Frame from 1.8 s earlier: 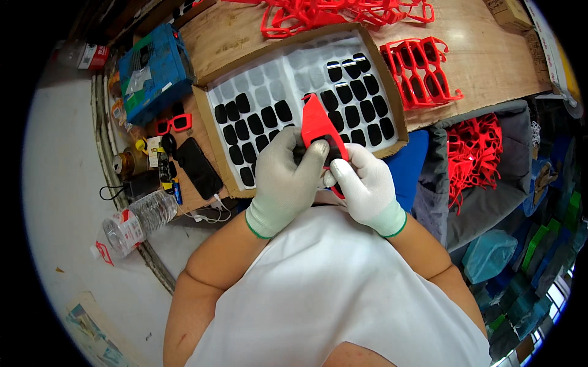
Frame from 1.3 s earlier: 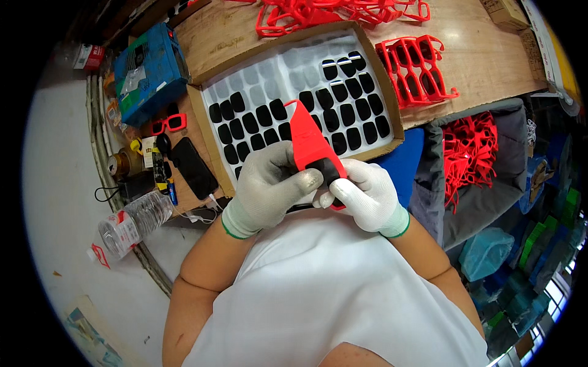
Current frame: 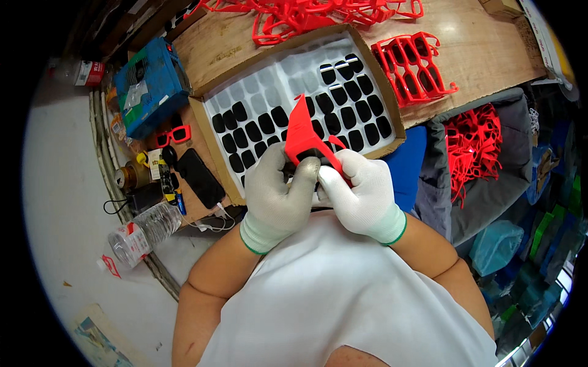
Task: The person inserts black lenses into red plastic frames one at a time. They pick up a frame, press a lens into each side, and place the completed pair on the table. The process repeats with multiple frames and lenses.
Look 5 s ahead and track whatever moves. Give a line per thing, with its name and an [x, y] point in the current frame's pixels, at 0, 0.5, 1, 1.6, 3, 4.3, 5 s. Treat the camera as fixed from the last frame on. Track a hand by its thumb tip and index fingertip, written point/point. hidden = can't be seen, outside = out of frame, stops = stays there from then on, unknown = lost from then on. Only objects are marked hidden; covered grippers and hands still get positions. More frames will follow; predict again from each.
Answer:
red sunglasses frame: [309, 145] [345, 117] [439, 63] stops
red sunglasses frame: hidden hidden hidden [237, 130] [323, 151] [320, 156] [320, 159]
black lens: [311, 156] [348, 138] hidden hidden hidden hidden hidden
black lens: [327, 73] [327, 73] [327, 73] hidden [327, 169] [320, 171] [320, 174]
left hand: [311, 161]/[307, 156] [324, 136]/[319, 109] [308, 3]/outside [232, 136]/[233, 116] [314, 180]/[319, 172] [308, 179]/[310, 178] [308, 186]/[312, 185]
right hand: [323, 170]/[331, 180] [373, 152]/[368, 115] [440, 60]/[443, 54] [333, 80]/[335, 69] [337, 159]/[325, 162] [331, 168]/[322, 171] [338, 166]/[320, 164]

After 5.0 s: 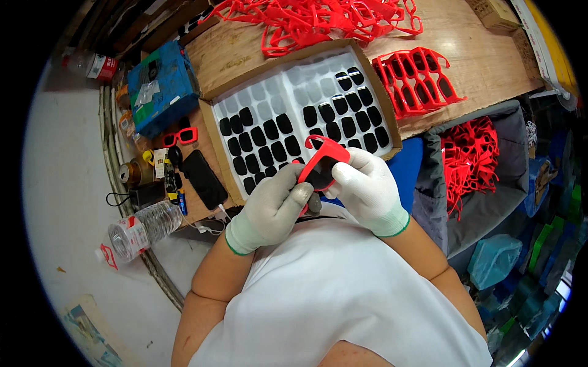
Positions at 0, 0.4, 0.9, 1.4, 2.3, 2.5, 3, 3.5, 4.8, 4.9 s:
red sunglasses frame: [322, 161] [323, 161] [321, 159] [319, 157] [317, 161] [318, 162] [323, 159] [326, 210] [324, 155] [317, 155]
black lens: [322, 172] [322, 172] [319, 170] [316, 169] [313, 173] [317, 173] [318, 171] [321, 210] [336, 196] [331, 196]
black lens: [246, 117] [246, 117] [246, 117] [246, 117] [246, 117] [246, 117] [246, 117] [246, 117] [319, 162] [315, 165]
left hand: [309, 184]/[313, 186] [311, 179]/[312, 186] [319, 185]/[315, 177] [318, 188]/[315, 176] [313, 182]/[312, 182] [314, 184]/[307, 182] [318, 177]/[309, 176] [313, 222]/[316, 201] [308, 161]/[308, 150] [299, 164]/[309, 152]
right hand: [338, 167]/[322, 166] [342, 166]/[322, 167] [330, 169]/[329, 174] [334, 165]/[324, 165] [329, 170]/[327, 177] [327, 170]/[324, 174] [327, 168]/[323, 166] [337, 217]/[334, 204] [328, 180]/[321, 169] [327, 183]/[319, 178]

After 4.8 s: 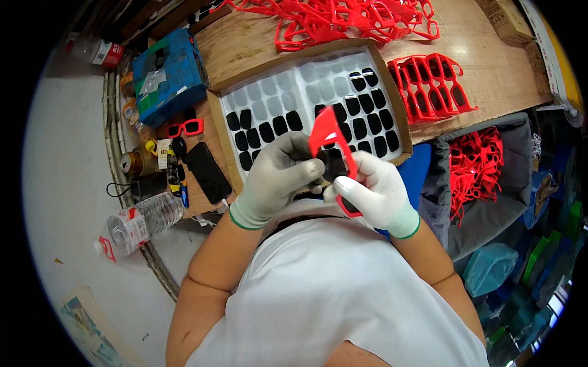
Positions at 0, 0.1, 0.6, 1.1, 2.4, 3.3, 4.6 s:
red sunglasses frame: [336, 158] [329, 157] [329, 154] [317, 146] [308, 160] [302, 155] [461, 66]
black lens: [332, 165] [329, 168] [333, 166] [317, 156] [313, 180] [309, 169] hidden
left hand: [320, 163]/[320, 151] [311, 166]/[321, 153] [323, 164]/[329, 154] [307, 149]/[308, 152] [301, 182]/[310, 169] [304, 175]/[304, 149] [272, 97]/[277, 89]
right hand: [339, 183]/[332, 171] [338, 187]/[329, 180] [344, 180]/[328, 179] [332, 167]/[322, 168] [323, 192]/[326, 204] [321, 180]/[317, 191] [373, 86]/[372, 78]

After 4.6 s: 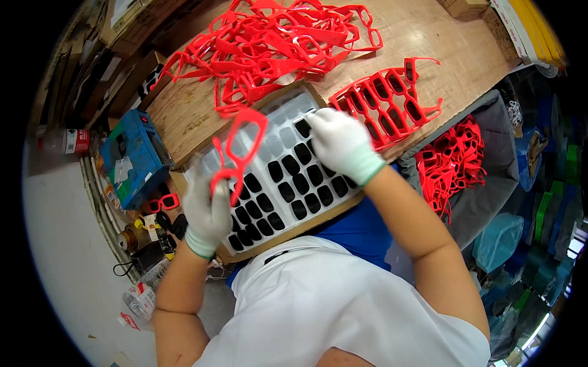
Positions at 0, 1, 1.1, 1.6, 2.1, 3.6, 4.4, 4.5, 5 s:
red sunglasses frame: [239, 154] [246, 237] [258, 228] [285, 215] [283, 232] [283, 225] [284, 225] [285, 225] [282, 252]
black lens: [303, 128] [306, 215] [292, 245] [288, 225] [287, 236] [284, 234] [286, 234] [286, 236] [286, 255]
left hand: [219, 183]/[223, 171] [245, 245]/[232, 204] [272, 239]/[253, 197] [284, 242]/[289, 231] [279, 250]/[288, 245] [273, 250]/[281, 241] [282, 249]/[275, 249] [281, 246]/[275, 247] [281, 268]/[274, 256]
right hand: [318, 131]/[316, 123] [313, 219]/[313, 206] [304, 248]/[294, 229] [299, 221]/[294, 212] [295, 234]/[287, 238] [293, 230]/[284, 233] [288, 239]/[290, 239] [286, 240]/[289, 239] [289, 257]/[287, 239]

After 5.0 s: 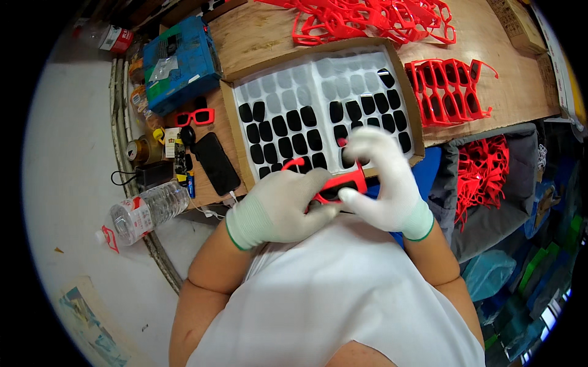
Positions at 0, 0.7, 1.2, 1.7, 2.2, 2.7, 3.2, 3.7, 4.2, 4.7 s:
red sunglasses frame: [336, 185] [370, 130] [380, 155] [351, 156] [349, 148] [347, 154] [345, 144] [340, 154] [336, 144] [339, 145]
black lens: [338, 191] [375, 158] [382, 186] [362, 196] [358, 192] [361, 199] [358, 197] [356, 196] hidden hidden
black lens: [258, 111] [258, 111] [292, 127] [343, 154] [348, 159] [346, 165] [346, 159] [340, 162] stops
left hand: [327, 206]/[320, 191] [258, 108]/[245, 103] [306, 132]/[300, 124] [331, 146]/[336, 139] [344, 149]/[344, 145] [340, 162]/[343, 153] [341, 156]/[342, 150] [330, 160]/[335, 154] [330, 146]/[326, 150] [336, 151]/[334, 153]
right hand: [346, 191]/[353, 168] [380, 174]/[364, 131] [385, 176]/[378, 135] [357, 169]/[343, 170] [358, 173]/[342, 171] [360, 176]/[341, 173] [355, 172]/[345, 168] [354, 175]/[338, 170] [350, 168]/[343, 167] [351, 171]/[342, 169]

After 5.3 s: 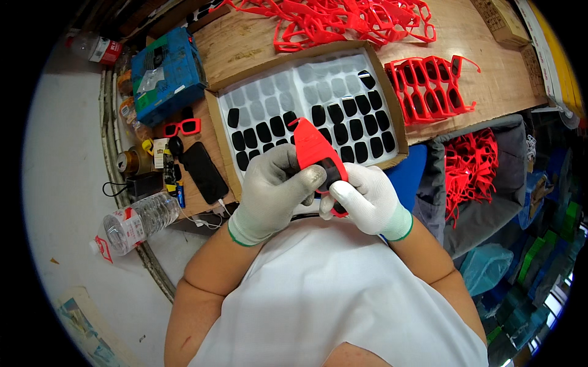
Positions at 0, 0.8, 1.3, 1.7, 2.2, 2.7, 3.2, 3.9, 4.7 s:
red sunglasses frame: [448, 84] [448, 84] [448, 84] [448, 84] [448, 84] [421, 87] [418, 90] [422, 74] hidden
red sunglasses frame: [457, 68] [457, 68] [457, 68] [457, 68] [457, 68] [419, 66] [415, 75] hidden hidden
red sunglasses frame: [320, 158] [317, 144] [303, 157] [426, 93] [461, 76] [432, 70] [430, 79] [433, 57] hidden
black lens: [326, 173] [318, 155] [302, 170] [410, 102] [462, 72] [431, 69] hidden hidden hidden
stack of red sunglasses: [424, 89] [424, 89] [424, 89] [424, 89] [424, 89] [411, 90] stops
left hand: [318, 170]/[323, 166] [316, 157]/[313, 153] [297, 175]/[298, 155] [293, 145]/[287, 141] [335, 134]/[330, 125] [405, 125]/[395, 85] [386, 129]/[377, 97] [275, 62]/[263, 39] [265, 12]/[261, 10]
right hand: [334, 187]/[322, 190] [324, 170]/[331, 184] [319, 183]/[326, 192] [427, 123]/[423, 123] [451, 80]/[455, 75] [426, 76]/[418, 70] [431, 85]/[431, 79] [434, 52]/[442, 45] [383, 24]/[385, 19]

